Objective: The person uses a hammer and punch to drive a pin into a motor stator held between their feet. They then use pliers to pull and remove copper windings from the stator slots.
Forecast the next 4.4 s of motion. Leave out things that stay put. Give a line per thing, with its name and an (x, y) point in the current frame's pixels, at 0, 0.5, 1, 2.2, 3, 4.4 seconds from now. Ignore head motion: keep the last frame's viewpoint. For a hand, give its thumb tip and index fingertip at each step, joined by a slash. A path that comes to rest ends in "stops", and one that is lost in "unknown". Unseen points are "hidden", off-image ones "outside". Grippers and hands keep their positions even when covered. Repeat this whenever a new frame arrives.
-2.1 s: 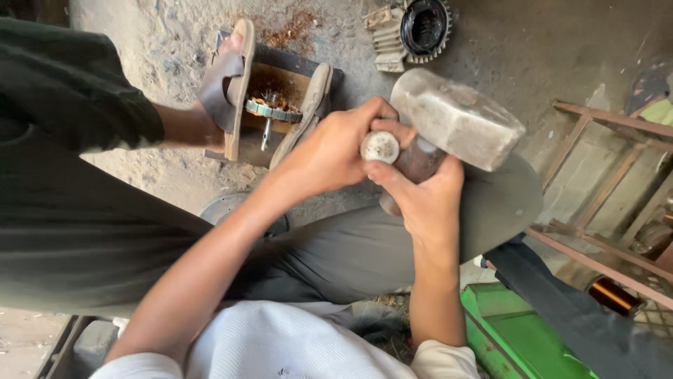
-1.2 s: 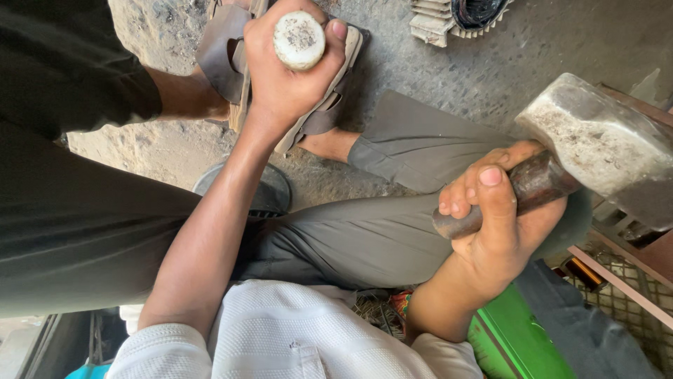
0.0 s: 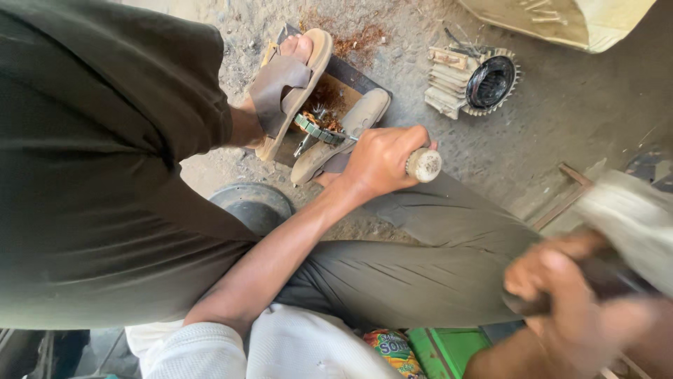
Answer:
steel sledge hammer with short handle: (620, 253) (606, 280) (625, 284) (540, 253) (520, 247) hidden
chisel with ribbed cream handle: (410, 160) (407, 171) (401, 158) (453, 212) (444, 216) (426, 170)
left hand: (434, 152)/(413, 148) (441, 165)/(418, 161) (427, 147)/(400, 148) (439, 199)/(490, 166) (355, 161)/(385, 117) (447, 164)/(431, 159)
right hand: (553, 244)/(565, 237) (530, 267)/(546, 266) (554, 264)/(572, 266) (450, 233)/(526, 215) (445, 235)/(502, 211) (587, 317)/(622, 315)

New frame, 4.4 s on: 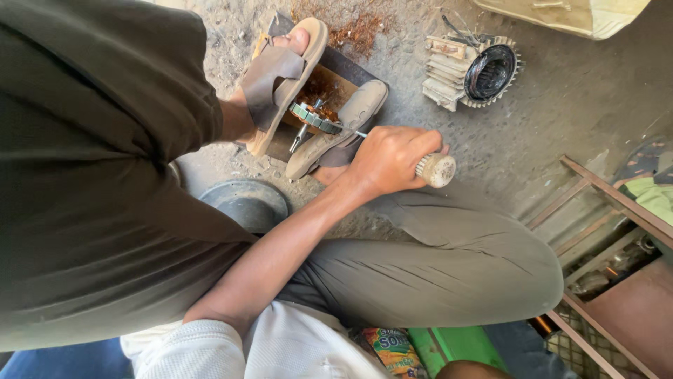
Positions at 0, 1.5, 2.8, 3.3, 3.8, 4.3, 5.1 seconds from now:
steel sledge hammer with short handle: hidden hidden (574, 254) (560, 253) (589, 275) (545, 238) (536, 235)
chisel with ribbed cream handle: (421, 163) (400, 139) (464, 204) (463, 208) (423, 198) (410, 182) (412, 174)
round stator with shaft and copper windings: (314, 118) (314, 118) (339, 131) (333, 129) (317, 121) stops
left hand: (443, 157)/(426, 152) (422, 128)/(398, 127) (326, 114)/(339, 94) (310, 111)/(317, 99) (440, 206)/(436, 188) (430, 190)/(429, 175) (428, 178)/(427, 163)
right hand: (583, 313)/(619, 311) (605, 307)/(622, 282) (470, 233)/(529, 228) (469, 227)/(511, 226) (528, 244)/(543, 239) (487, 224)/(498, 222) (482, 219)/(492, 222)

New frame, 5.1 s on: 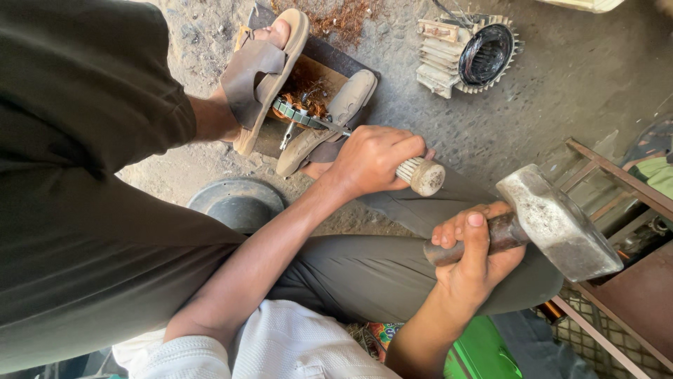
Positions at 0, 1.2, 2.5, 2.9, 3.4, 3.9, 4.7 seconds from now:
steel sledge hammer with short handle: (534, 227) (523, 235) (616, 351) (638, 296) (609, 347) (585, 303) (625, 342)
chisel with ribbed cream handle: (403, 166) (403, 163) (401, 140) (398, 155) (392, 142) (388, 144) (377, 133)
left hand: (420, 169)/(417, 154) (418, 167)/(414, 150) (414, 144)/(403, 130) (424, 149)/(406, 141) (405, 142)/(395, 128) (404, 145)/(391, 132) (391, 131)/(376, 120)
right hand: (476, 211)/(488, 214) (466, 233)/(479, 225) (588, 313)/(599, 294) (574, 262)/(598, 251) (637, 298)/(655, 297) (505, 234)/(528, 222) (557, 263)/(582, 258)

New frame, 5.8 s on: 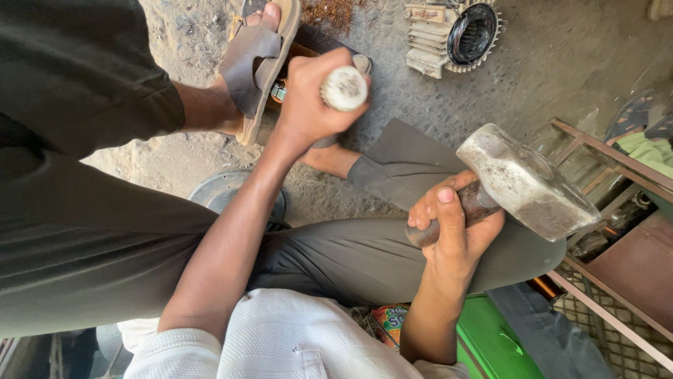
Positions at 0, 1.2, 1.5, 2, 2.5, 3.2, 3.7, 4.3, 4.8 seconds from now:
steel sledge hammer with short handle: (507, 192) (581, 170) (551, 185) (578, 204) (535, 208) (575, 152) (550, 144) (582, 134) (610, 124)
chisel with ribbed cream handle: (339, 89) (412, 136) (447, 160) (447, 168) (423, 180) (399, 121) (398, 102) (396, 95) (410, 113)
round stator with shaft and copper windings: (280, 93) (280, 93) (280, 93) (305, 98) (294, 97) stops
left hand: (368, 90)/(339, 90) (435, 145)/(431, 119) (402, 139)/(438, 96) (286, 83)/(270, 81) (437, 182)/(438, 157) (420, 129)/(414, 108) (421, 112)/(403, 89) (414, 103)/(402, 80) (425, 122)/(414, 97)
right hand: (445, 196)/(457, 187) (494, 167)/(546, 142) (443, 185)/(510, 164) (463, 197)/(523, 188) (443, 207)/(510, 157) (499, 161)/(509, 154) (482, 162)/(497, 150) (596, 191)/(625, 171) (523, 161)/(541, 150)

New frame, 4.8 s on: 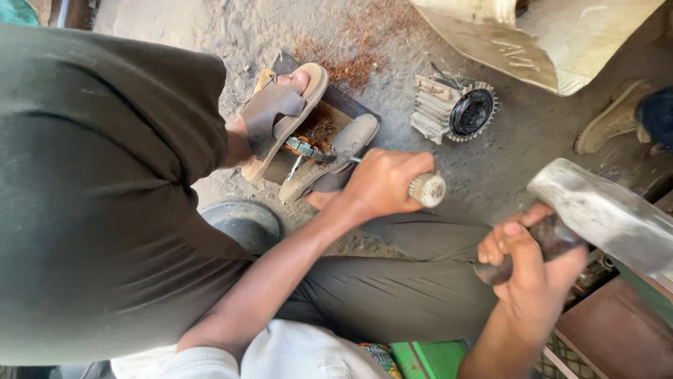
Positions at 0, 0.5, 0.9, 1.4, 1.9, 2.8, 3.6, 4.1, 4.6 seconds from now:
steel sledge hammer with short handle: (584, 226) (567, 244) (551, 261) (552, 274) (532, 265) (507, 260) (562, 291) (539, 247) (535, 241)
chisel with ribbed cream handle: (414, 184) (395, 170) (385, 172) (445, 226) (436, 208) (422, 218) (418, 234) (405, 203) (406, 204)
round stator with shaft and copper windings: (310, 149) (310, 149) (310, 149) (310, 149) (314, 135) (320, 153) (313, 150) stops
left hand: (426, 193)/(420, 172) (412, 178)/(399, 161) (397, 177)/(385, 161) (450, 249)/(477, 198) (296, 128)/(288, 127) (313, 154)/(312, 144) (453, 245)/(439, 230) (436, 200)/(418, 194) (426, 213)/(426, 196)
right hand: (509, 243)/(525, 237) (534, 268)/(568, 256) (471, 237)/(489, 228) (455, 251)/(512, 235) (461, 248)/(509, 240) (439, 254)/(484, 235) (494, 269)/(515, 255) (483, 241)/(491, 238) (479, 236)/(488, 235)

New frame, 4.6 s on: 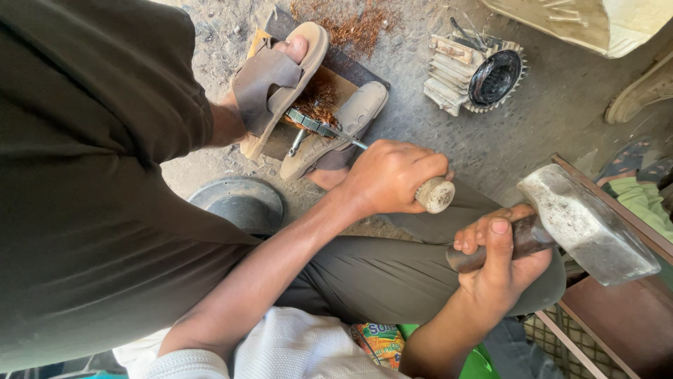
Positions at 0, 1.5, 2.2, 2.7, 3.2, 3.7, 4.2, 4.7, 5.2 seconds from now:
steel sledge hammer with short handle: (563, 230) (587, 243) (610, 235) (521, 197) (503, 344) (400, 142) (403, 134) stops
chisel with ribbed cream handle: (415, 182) (415, 146) (415, 153) (386, 136) (410, 70) (399, 103) stops
tuft of copper wire: hidden hidden hidden hidden hidden hidden (328, 105) (361, 40) (366, 42)
left hand: (438, 194)/(439, 175) (438, 153)/(426, 139) (436, 153)/(421, 143) (417, 147)/(402, 134) (422, 143)/(456, 125) (323, 91)/(287, 114) (310, 99)/(291, 74) (304, 92)/(289, 72) (281, 69)/(288, 87)
right hand: (498, 222)/(507, 221) (516, 251)/(557, 232) (531, 243)/(559, 237) (462, 215)/(479, 201) (492, 331)/(501, 324) (397, 172)/(420, 161) (303, 122)/(292, 92) (342, 99)/(336, 61) (327, 103)/(323, 95)

